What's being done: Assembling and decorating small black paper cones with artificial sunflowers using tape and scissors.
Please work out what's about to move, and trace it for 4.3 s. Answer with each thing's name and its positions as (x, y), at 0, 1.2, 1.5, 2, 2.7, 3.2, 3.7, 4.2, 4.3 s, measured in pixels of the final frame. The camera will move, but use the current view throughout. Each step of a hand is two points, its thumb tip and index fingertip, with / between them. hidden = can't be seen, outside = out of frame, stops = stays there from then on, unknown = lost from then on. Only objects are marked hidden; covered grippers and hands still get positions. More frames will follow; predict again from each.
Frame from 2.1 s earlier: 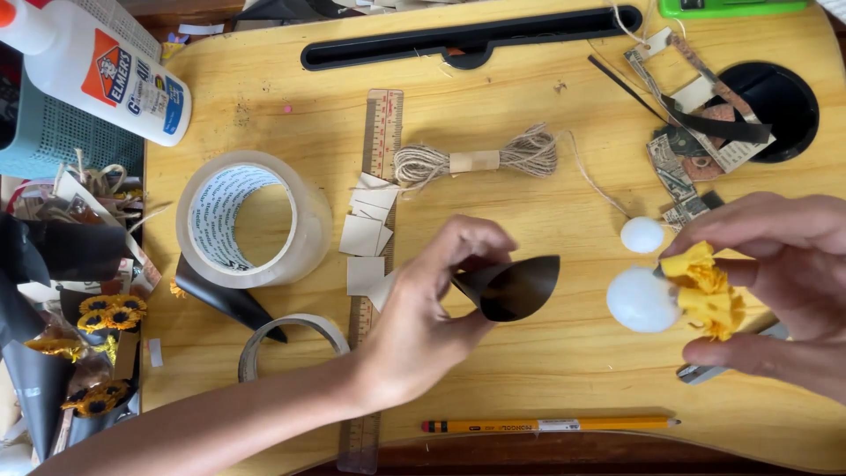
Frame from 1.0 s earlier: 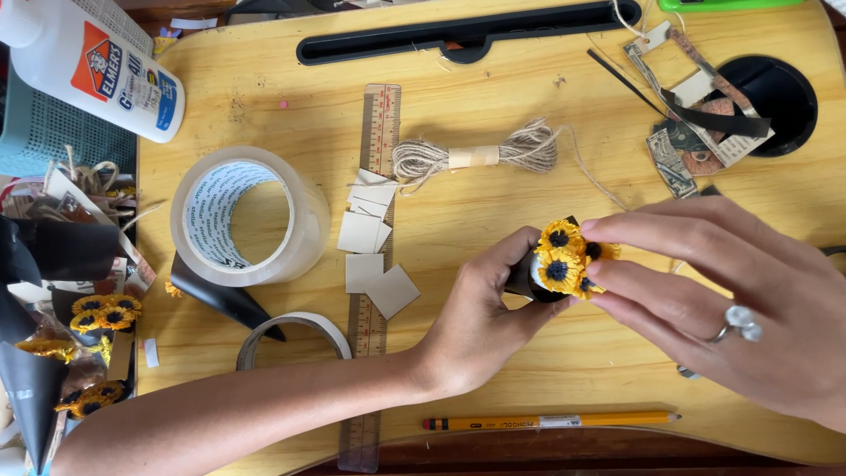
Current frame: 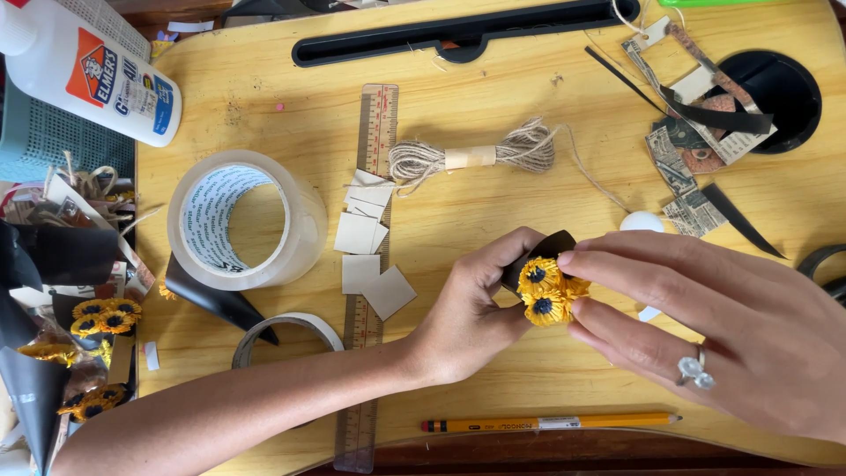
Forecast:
black paper cone: (526, 264) (524, 279) (526, 285) (526, 284) (535, 308) (558, 265) (551, 272) (557, 306) (540, 297)
artificial sunflowers on a foam ball: (550, 291) (562, 294) (567, 301) (563, 323) (585, 323) (597, 298) (595, 302) (622, 306) (620, 303)
left hand: (554, 297)/(563, 276) (555, 303)/(560, 286) (558, 310)/(549, 301) (571, 315)/(541, 319) (570, 327)/(553, 329) (525, 274)/(540, 239) (516, 281)/(563, 238) (539, 282)/(573, 254) (536, 283)/(565, 251)
right hand: (573, 336)/(575, 301) (588, 326)/(561, 280) (594, 334)/(569, 300) (598, 368)/(587, 356) (595, 358)/(616, 316) (570, 299)/(600, 262) (571, 273)/(590, 253) (584, 314)/(591, 258) (592, 318)/(595, 263)

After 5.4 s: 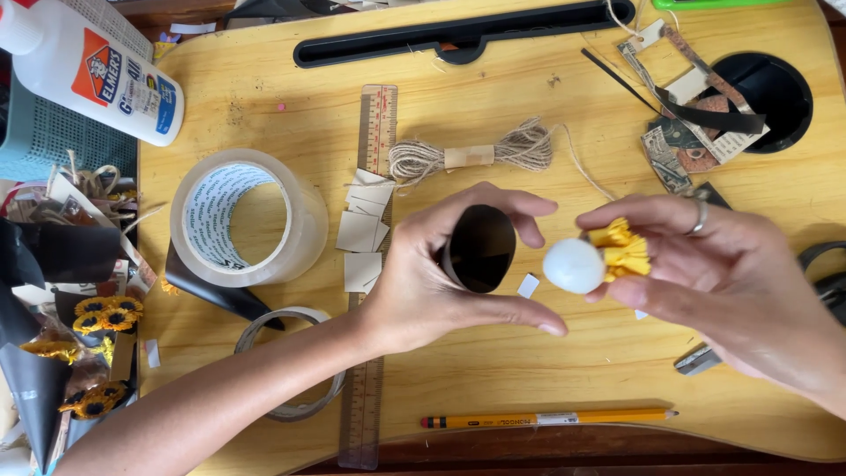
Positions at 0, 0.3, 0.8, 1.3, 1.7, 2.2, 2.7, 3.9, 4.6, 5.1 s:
black paper cone: (478, 249) (506, 274) (509, 305) (502, 288) (506, 278) (516, 232) (507, 221) (500, 254) (514, 306) (539, 267)
artificial sunflowers on a foam ball: (601, 258) (614, 278) (558, 314) (527, 308) (516, 305) (518, 263) (515, 256) (526, 246) (533, 298) (554, 259)
left hand: (552, 328)/(540, 225) (559, 331)/(530, 299) (565, 330)/(546, 306) (552, 311)/(536, 302) (564, 318)/(536, 300) (563, 287)/(525, 284) (566, 291)/(543, 283) (548, 299)/(551, 252) (573, 356)/(552, 319) (541, 325)/(553, 275)
right hand: (616, 302)/(591, 217) (632, 343)/(645, 220) (585, 369)/(585, 294) (569, 347)/(544, 310) (583, 329)/(562, 303) (588, 279)/(566, 285) (536, 306)/(529, 255) (572, 259)/(540, 215) (540, 314)/(535, 295) (604, 305)/(584, 235)

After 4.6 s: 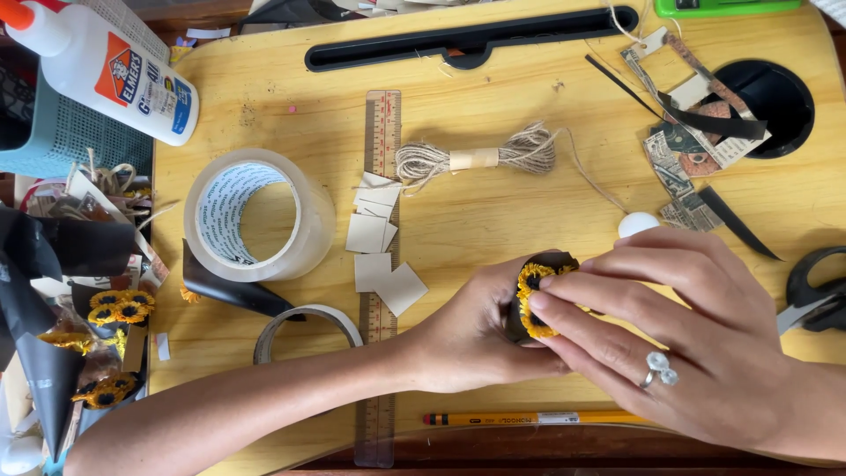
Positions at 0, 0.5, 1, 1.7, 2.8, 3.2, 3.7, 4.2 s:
black paper cone: (521, 307) (545, 269) (528, 282) (529, 237) (537, 246) (527, 279) (526, 286) (533, 294)
artificial sunflowers on a foam ball: (539, 299) (561, 261) (554, 304) (536, 220) (551, 217) (552, 263) (571, 282) (571, 305)
left hand: (578, 356)/(558, 319) (547, 325)/(559, 277) (531, 324)/(541, 259) (541, 278)/(540, 227) (551, 267)/(542, 235) (546, 317)/(541, 264) (546, 324)/(544, 266) (559, 336)/(557, 283)
right hand: (546, 314)/(541, 296) (610, 307)/(590, 237) (604, 349)/(580, 279) (604, 290)/(597, 170) (552, 297)/(553, 228) (566, 317)/(557, 255) (576, 324)/(579, 241) (566, 335)/(558, 269)

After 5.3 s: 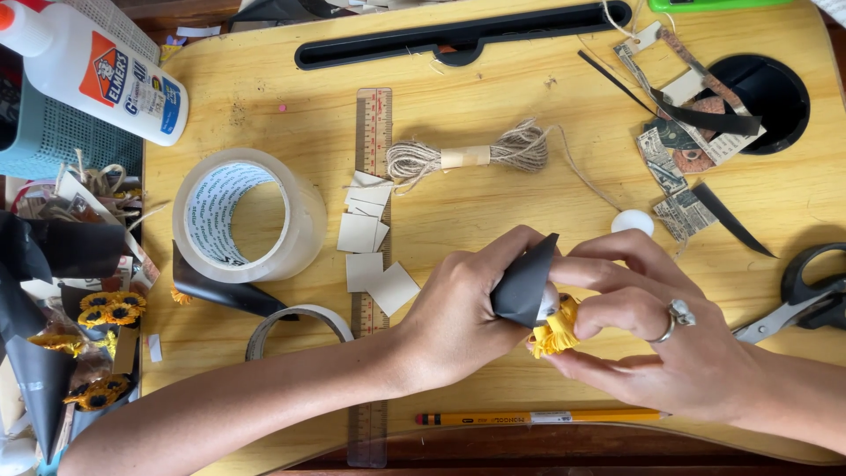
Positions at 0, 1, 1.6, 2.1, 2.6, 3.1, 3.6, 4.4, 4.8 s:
black paper cone: (524, 284) (501, 301) (506, 289) (499, 301) (490, 296) (488, 288) (489, 291) (503, 270) (512, 253)
artificial sunflowers on a foam ball: (554, 323) (618, 316) (599, 286) (567, 324) (539, 300) (525, 295) (510, 310) (535, 264) (522, 220)
left hand: (527, 318)/(545, 272) (550, 317)/(535, 294) (541, 308)/(496, 304) (550, 327)/(524, 308) (545, 320)/(523, 297) (541, 317)/(514, 296) (535, 316)/(506, 309) (543, 311)/(555, 240) (536, 271)/(535, 204)
right hand: (546, 349)/(586, 328) (613, 380)/(610, 285) (619, 341)/(640, 242) (585, 363)/(590, 325) (584, 336)/(565, 299) (567, 309)/(553, 289) (572, 330)/(524, 295) (581, 274)/(532, 244) (543, 329)/(525, 285)

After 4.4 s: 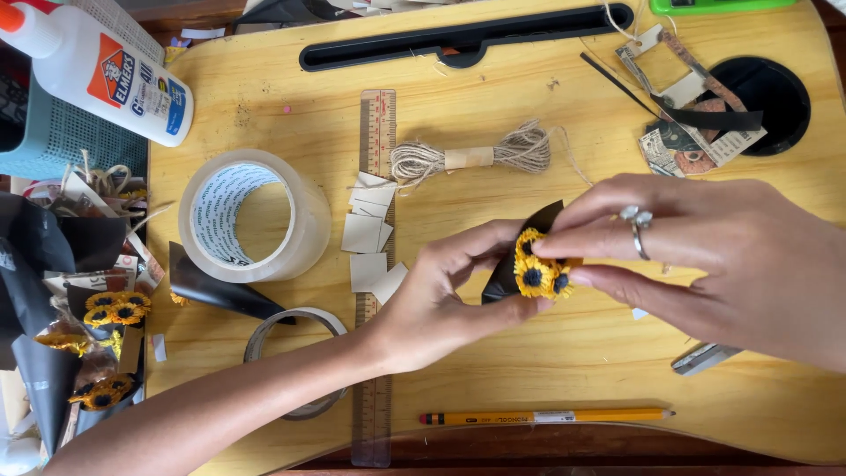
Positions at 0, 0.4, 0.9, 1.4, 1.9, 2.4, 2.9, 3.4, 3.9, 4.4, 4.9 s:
black paper cone: (509, 270) (518, 254) (507, 228) (504, 213) (522, 221) (556, 221) (548, 315) (540, 346) (526, 339) (527, 352) (519, 347)
artificial sunflowers on a foam ball: (541, 264) (527, 222) (513, 190) (493, 173) (525, 184) (573, 254) (554, 348) (559, 347) (535, 314) (542, 333) (539, 343)
left hand: (549, 310)/(560, 240) (543, 271)/(541, 204) (540, 247)/(528, 192) (537, 246)/(522, 152) (557, 244)/(534, 186) (573, 319)/(570, 216) (549, 346)/(554, 293) (560, 386)/(561, 321) (545, 349)/(531, 292) (547, 362)/(522, 317) (548, 367)/(521, 323)
right hand: (587, 274)/(538, 244) (548, 329)/(530, 285) (524, 316)/(524, 291) (543, 294)/(540, 296) (530, 300)/(540, 293) (546, 325)/(533, 292) (604, 357)/(637, 304) (601, 303)/(566, 265) (560, 344)/(546, 228) (550, 366)/(575, 282) (551, 350)/(561, 328)

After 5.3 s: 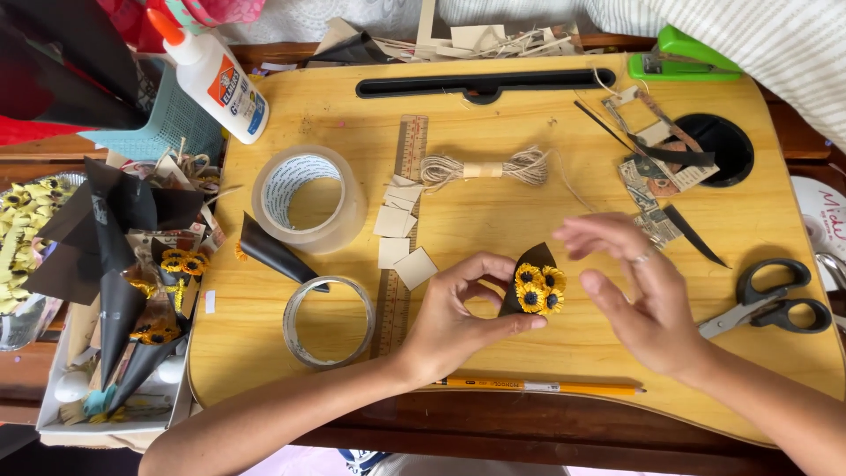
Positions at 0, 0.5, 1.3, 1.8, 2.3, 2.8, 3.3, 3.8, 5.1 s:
black paper cone: (520, 288) (526, 298) (497, 240) stops
artificial sunflowers on a foam ball: (538, 288) (550, 277) (507, 201) stops
bundle of twine: (482, 169) (482, 169) (479, 159) (513, 166) (544, 155) stops
yellow pencil: (538, 386) (538, 386) (538, 386) (538, 386) (538, 386) (534, 362) (531, 275) (581, 308) (605, 318)
small cardboard square: (415, 268) (415, 268) (415, 268) (410, 272) (405, 276) (422, 240) (455, 243) (456, 281) (464, 309)
clear plastic ruler: (397, 260) (397, 260) (371, 244) (377, 240) (377, 257) stops
left hand: (539, 327)/(527, 282) (524, 356)/(514, 265) (376, 250)/(380, 236) (487, 241)/(440, 239) (389, 287)/(397, 245) (427, 247)/(427, 239) (444, 224)/(463, 220) (462, 252)/(474, 254) (423, 301)/(467, 271)
right hand: (581, 278)/(565, 233) (564, 268)/(554, 258) (510, 163)/(494, 145) (530, 183)/(521, 161) (553, 217)/(538, 192) (547, 364)/(547, 356) (568, 297)/(565, 285) (618, 320)/(601, 311) (657, 338)/(616, 300)

